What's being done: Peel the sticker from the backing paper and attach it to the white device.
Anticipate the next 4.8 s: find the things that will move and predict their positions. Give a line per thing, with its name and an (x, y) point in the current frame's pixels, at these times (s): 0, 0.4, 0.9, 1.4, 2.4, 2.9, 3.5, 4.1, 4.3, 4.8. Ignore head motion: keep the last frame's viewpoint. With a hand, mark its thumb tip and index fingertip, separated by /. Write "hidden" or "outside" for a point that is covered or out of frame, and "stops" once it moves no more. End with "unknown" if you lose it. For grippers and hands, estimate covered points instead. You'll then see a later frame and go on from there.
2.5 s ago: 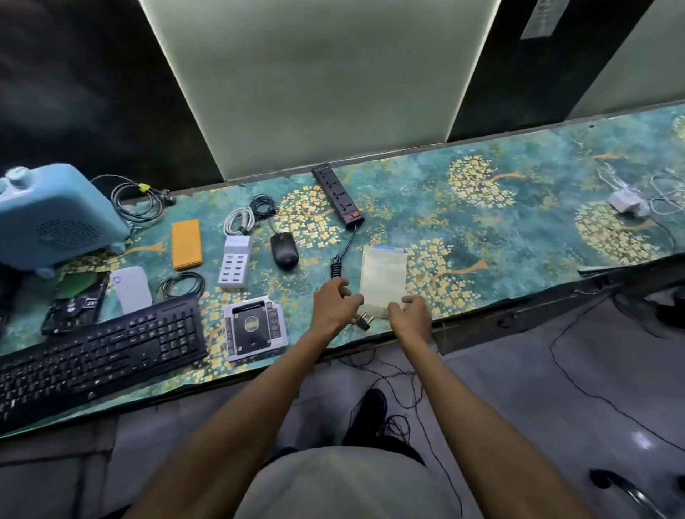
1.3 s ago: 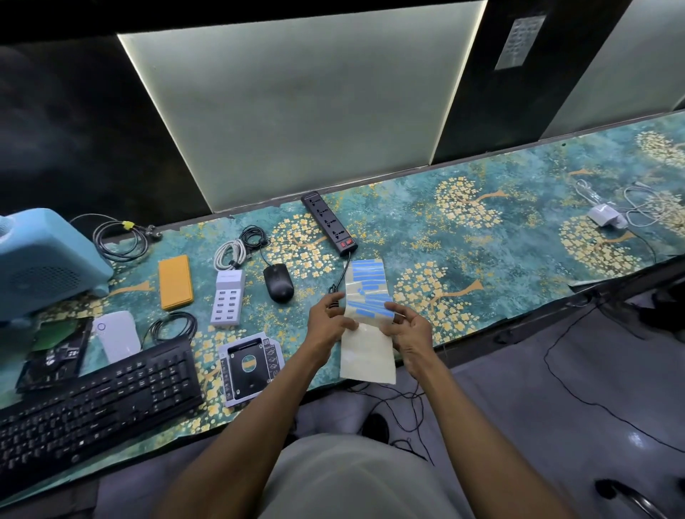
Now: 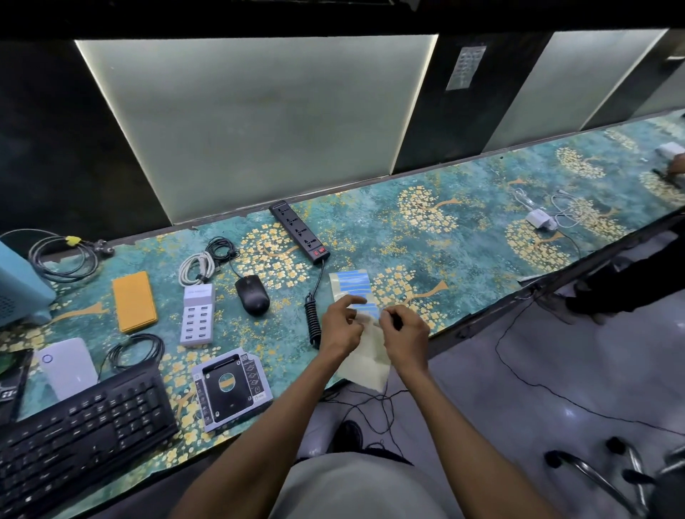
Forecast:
backing sheet with blue stickers: (361, 330) (378, 323) (387, 292) (387, 292) (387, 292) (387, 292) (387, 292) (391, 301) (387, 306) (378, 296)
black power strip: (299, 231) (299, 231) (299, 231) (297, 228) (292, 241) (298, 238) (315, 234) stops
left hand: (354, 328)/(366, 306) (367, 342)/(368, 326) (335, 264)/(309, 250) (334, 244)/(291, 241) (285, 262)/(298, 264) (316, 260)/(305, 244) (338, 280)/(340, 259) (376, 322)/(370, 325) (375, 322)/(362, 308) (372, 304)/(359, 299)
right hand: (385, 314)/(382, 320) (382, 302)/(376, 307) (351, 274)/(353, 270) (362, 268)/(360, 266) (291, 249)/(306, 253) (333, 273)/(340, 275) (382, 294)/(389, 287) (403, 325)/(403, 316) (390, 322)/(395, 314) (374, 309)/(378, 304)

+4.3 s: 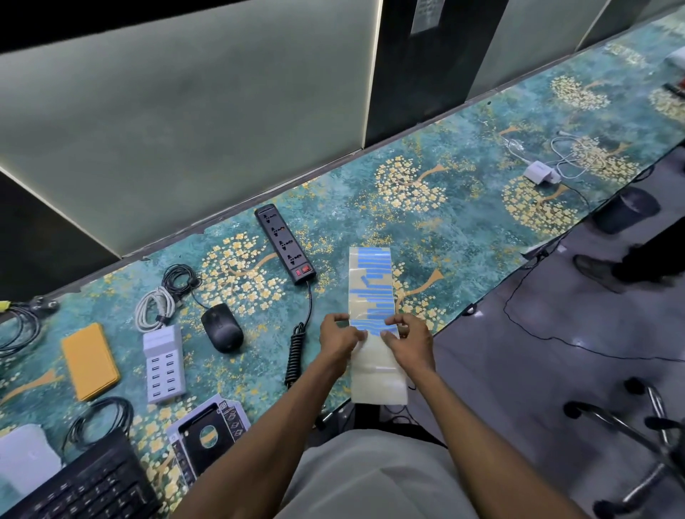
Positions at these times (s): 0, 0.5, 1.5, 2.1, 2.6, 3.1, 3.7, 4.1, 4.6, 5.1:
backing sheet with blue stickers: (374, 325) (363, 314) (358, 313) (355, 304) (355, 304) (355, 304) (355, 304) (356, 309) stops
black computer mouse: (223, 327) (223, 327) (223, 327) (223, 325) (224, 330) (220, 321) (238, 323) stops
left hand: (366, 337)/(350, 322) (358, 317)/(344, 313) (345, 325)/(343, 314) (245, 321)/(212, 312) (207, 329)/(225, 331) (219, 311)/(222, 321) (290, 309)/(284, 304) (345, 322)/(335, 317) (339, 315)/(330, 306) (335, 316)/(334, 303)
right hand: (383, 334)/(386, 325) (361, 325)/(366, 317) (353, 312)/(353, 309) (280, 323)/(286, 320) (235, 335)/(238, 333) (254, 329)/(267, 318) (324, 303)/(332, 305) (376, 319)/(385, 308) (348, 316)/(350, 305) (349, 309)/(351, 308)

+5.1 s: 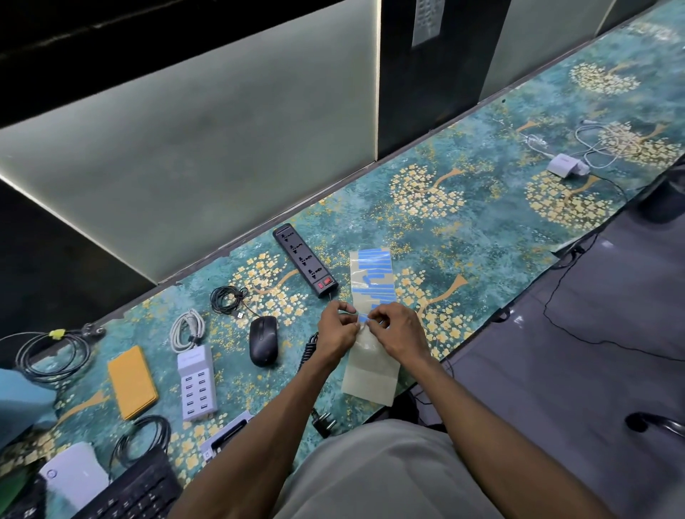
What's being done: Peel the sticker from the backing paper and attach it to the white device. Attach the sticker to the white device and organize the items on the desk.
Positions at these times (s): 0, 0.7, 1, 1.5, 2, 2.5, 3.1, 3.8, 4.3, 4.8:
white multi-port USB charger: (197, 382) (197, 382) (197, 382) (195, 375) (190, 375) (186, 365) (219, 365) stops
left hand: (356, 328)/(353, 315) (266, 365)/(267, 359) (224, 408)/(210, 398) (212, 380)/(178, 372) (171, 389)/(198, 376) (166, 374)/(185, 373) (285, 332)/(288, 341) (360, 329)/(358, 327) (358, 332)/(363, 331) (315, 341)/(316, 336)
right hand: (369, 321)/(371, 319) (296, 344)/(299, 340) (254, 375)/(255, 374) (233, 368)/(241, 366) (195, 385)/(207, 363) (212, 377)/(225, 365) (309, 330)/(319, 336) (362, 327)/(368, 321) (360, 322)/(368, 322) (333, 336)/(338, 337)

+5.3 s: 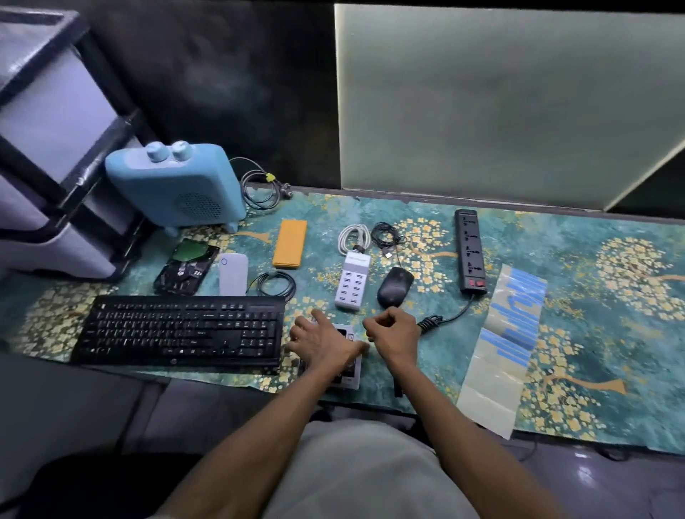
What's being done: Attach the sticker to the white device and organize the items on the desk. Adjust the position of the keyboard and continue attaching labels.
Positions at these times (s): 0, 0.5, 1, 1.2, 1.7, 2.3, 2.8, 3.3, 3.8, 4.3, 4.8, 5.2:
backing sheet with blue stickers: (505, 345) (505, 345) (505, 345) (505, 345) (505, 345) (505, 345) (506, 347) (507, 352) (495, 356) (494, 361) (484, 351) (484, 351)
silver and black drive caddy: (333, 356) (348, 302) (345, 305) (337, 312) (333, 341) stops
left hand: (369, 343)/(311, 314) (354, 275)/(355, 282) (345, 278)/(362, 279) (355, 292)/(345, 295) (378, 316)/(358, 304) (494, 362)/(477, 325) (485, 340)/(463, 333) (498, 354)/(485, 336) (484, 366)/(487, 361) (478, 367)/(489, 369) (433, 325)/(432, 321) (325, 329)/(317, 312)
right hand: (366, 324)/(372, 330) (376, 320)/(377, 320) (356, 320)/(375, 323) (375, 332)/(387, 340) (403, 332)/(410, 342) (509, 381)/(522, 378) (504, 374)/(543, 376) (498, 367)/(514, 373) (495, 362)/(499, 363) (509, 369)/(504, 369) (457, 340)/(457, 343) (363, 329)/(363, 328)

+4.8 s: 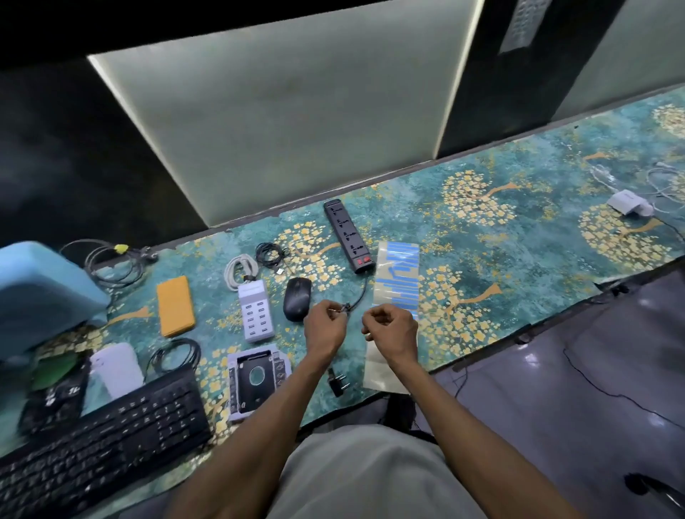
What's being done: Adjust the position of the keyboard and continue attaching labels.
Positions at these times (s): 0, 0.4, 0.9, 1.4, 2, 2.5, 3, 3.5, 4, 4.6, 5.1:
black keyboard: (102, 441) (102, 441) (102, 441) (93, 451) (46, 434) (63, 412) (61, 409) (64, 405) (69, 465) (93, 448) (93, 448)
small blue sticker: hidden hidden hidden hidden hidden (143, 408) (116, 394) (122, 387) hidden hidden hidden
left hand: (343, 314)/(342, 311) (246, 370)/(231, 358) (167, 434)/(125, 481) (140, 443)/(144, 460) (65, 414)/outside (67, 400)/(73, 385) (65, 409)/(75, 385) (65, 411)/(74, 383) (88, 478)/(101, 461) (134, 466)/(108, 470) (323, 351)/(319, 344)
right hand: (367, 317)/(368, 320) (282, 350)/(281, 350) (212, 403)/(211, 406) (194, 405)/(186, 407) (174, 418)/(171, 423) (154, 407)/(162, 398) (127, 389)/(128, 392) (169, 395)/(160, 399) (180, 383)/(190, 400) (217, 423)/(219, 424) (377, 353)/(377, 359)

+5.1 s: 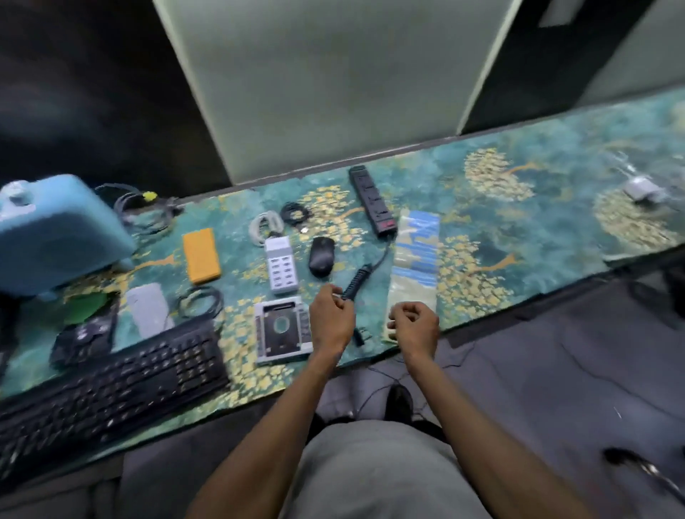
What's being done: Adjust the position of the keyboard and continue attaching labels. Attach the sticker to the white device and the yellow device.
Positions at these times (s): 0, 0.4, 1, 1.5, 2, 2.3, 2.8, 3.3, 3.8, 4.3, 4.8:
backing sheet with blue stickers: (413, 276) (415, 277) (421, 284) (424, 287) (417, 288) stops
flat white device with ring button: (149, 310) (149, 310) (149, 310) (149, 310) (149, 310) (149, 310) (149, 310) (145, 307) (141, 293) (134, 298) (131, 305)
small blue sticker: hidden hidden hidden hidden hidden hidden hidden hidden (147, 295) (146, 301) (143, 310)
left hand: (346, 302)/(341, 296) (414, 296)/(383, 285) (423, 288)/(417, 295) (427, 289)/(424, 293) (415, 283)/(401, 280) (324, 297)/(327, 297) (211, 315)/(213, 313) (178, 299)/(127, 302) (136, 290)/(137, 284) (124, 295)/(128, 289) (129, 311)/(113, 303)
right hand: (396, 307)/(396, 312) (454, 310)/(457, 307) (423, 299)/(433, 287) (429, 287)/(432, 293) (428, 270)/(425, 272) (351, 294)/(351, 295) (245, 307)/(247, 309) (200, 300)/(196, 299) (149, 297)/(159, 292) (176, 288)/(185, 288) (210, 282)/(213, 283)

